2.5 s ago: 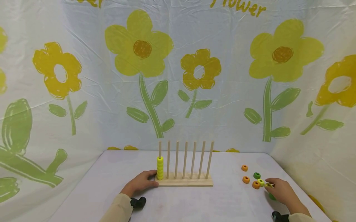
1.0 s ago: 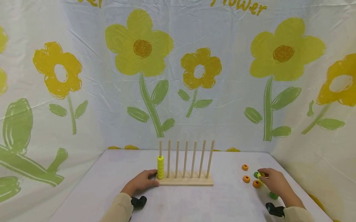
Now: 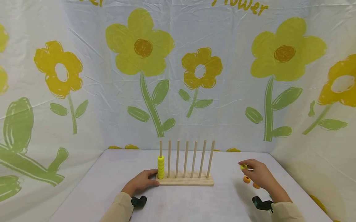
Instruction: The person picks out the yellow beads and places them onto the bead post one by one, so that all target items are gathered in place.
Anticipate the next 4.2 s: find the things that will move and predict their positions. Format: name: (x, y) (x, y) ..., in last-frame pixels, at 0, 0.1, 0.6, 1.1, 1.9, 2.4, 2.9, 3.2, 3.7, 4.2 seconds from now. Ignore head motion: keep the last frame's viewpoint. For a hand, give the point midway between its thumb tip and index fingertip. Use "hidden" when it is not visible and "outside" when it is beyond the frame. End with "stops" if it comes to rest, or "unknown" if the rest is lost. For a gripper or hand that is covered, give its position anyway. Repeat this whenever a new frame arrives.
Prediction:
yellow bead: (244, 167) (241, 167) (233, 165) (226, 164) (210, 163) (199, 161) (190, 158) (184, 158) (176, 153) (170, 148)
right hand: (242, 169) (239, 169) (232, 166) (225, 165) (209, 165) (198, 163) (188, 161) (183, 159) (175, 155) (168, 150)

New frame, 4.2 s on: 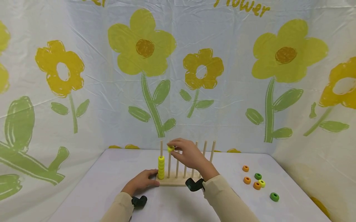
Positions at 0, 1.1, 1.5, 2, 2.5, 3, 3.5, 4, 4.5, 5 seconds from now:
yellow bead: (171, 149) (163, 140) (162, 139) (161, 140) (162, 155) stops
right hand: (169, 150) (162, 142) (161, 140) (160, 141) (161, 143) (159, 143) (163, 146) (174, 149) (183, 152) (195, 156)

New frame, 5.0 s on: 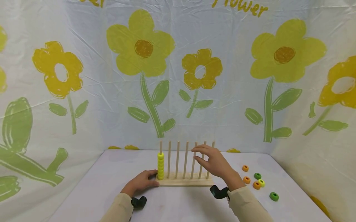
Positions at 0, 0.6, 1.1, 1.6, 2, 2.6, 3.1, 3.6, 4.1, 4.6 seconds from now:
right hand: (194, 156) (210, 158) (221, 161) (230, 165) (238, 168) (250, 174) (258, 180) (261, 184) stops

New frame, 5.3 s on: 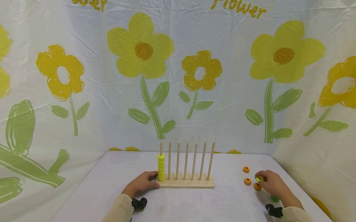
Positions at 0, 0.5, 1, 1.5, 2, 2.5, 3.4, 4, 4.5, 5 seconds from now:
yellow bead: (259, 179) (251, 177) (243, 174) (234, 169) (224, 165) (216, 162) (195, 151) (181, 145) (173, 141) (166, 140)
right hand: (259, 181) (251, 179) (242, 177) (232, 172) (224, 167) (215, 164) (194, 152) (181, 146) (172, 142) (165, 141)

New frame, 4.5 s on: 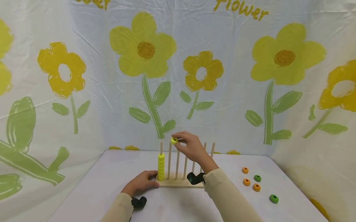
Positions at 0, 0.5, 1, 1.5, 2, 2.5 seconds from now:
yellow bead: (174, 141) (167, 139) (163, 139) (161, 139) (161, 152) (161, 152)
right hand: (173, 141) (166, 140) (163, 139) stops

